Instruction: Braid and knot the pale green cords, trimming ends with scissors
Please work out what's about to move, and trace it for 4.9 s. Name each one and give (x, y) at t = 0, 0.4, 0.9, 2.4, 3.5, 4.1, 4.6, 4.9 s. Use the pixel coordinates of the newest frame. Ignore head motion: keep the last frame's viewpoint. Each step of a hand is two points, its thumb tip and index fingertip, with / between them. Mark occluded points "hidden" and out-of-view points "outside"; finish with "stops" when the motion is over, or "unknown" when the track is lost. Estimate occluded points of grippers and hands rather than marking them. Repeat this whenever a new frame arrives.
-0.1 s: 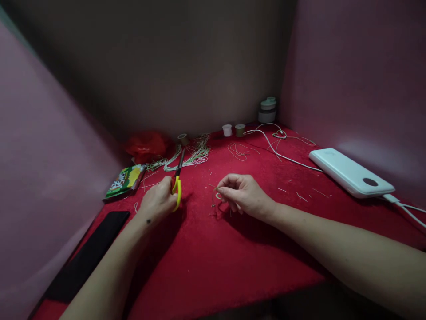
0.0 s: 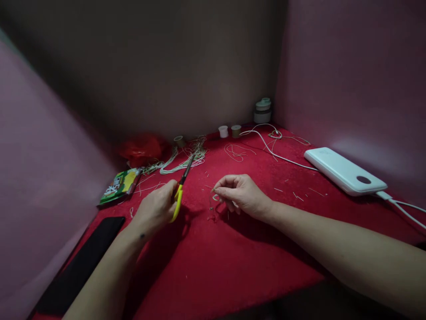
red and yellow handled scissors: (180, 188) (180, 199) (189, 207) (186, 200) (189, 205) (184, 195) (183, 193) (186, 195)
small knotted pale green cord: (215, 198) (218, 198) (222, 199) (217, 196) (225, 191) stops
left hand: (177, 197)/(174, 198) (176, 206)/(174, 211) (183, 211)/(182, 216) (188, 218)/(185, 221) (180, 212)/(179, 215) (171, 202)/(174, 205) stops
right hand: (215, 190)/(217, 193) (216, 190)/(218, 191) (220, 196)/(221, 194) (216, 190)/(219, 191) (224, 185)/(226, 188) (223, 186)/(223, 184) stops

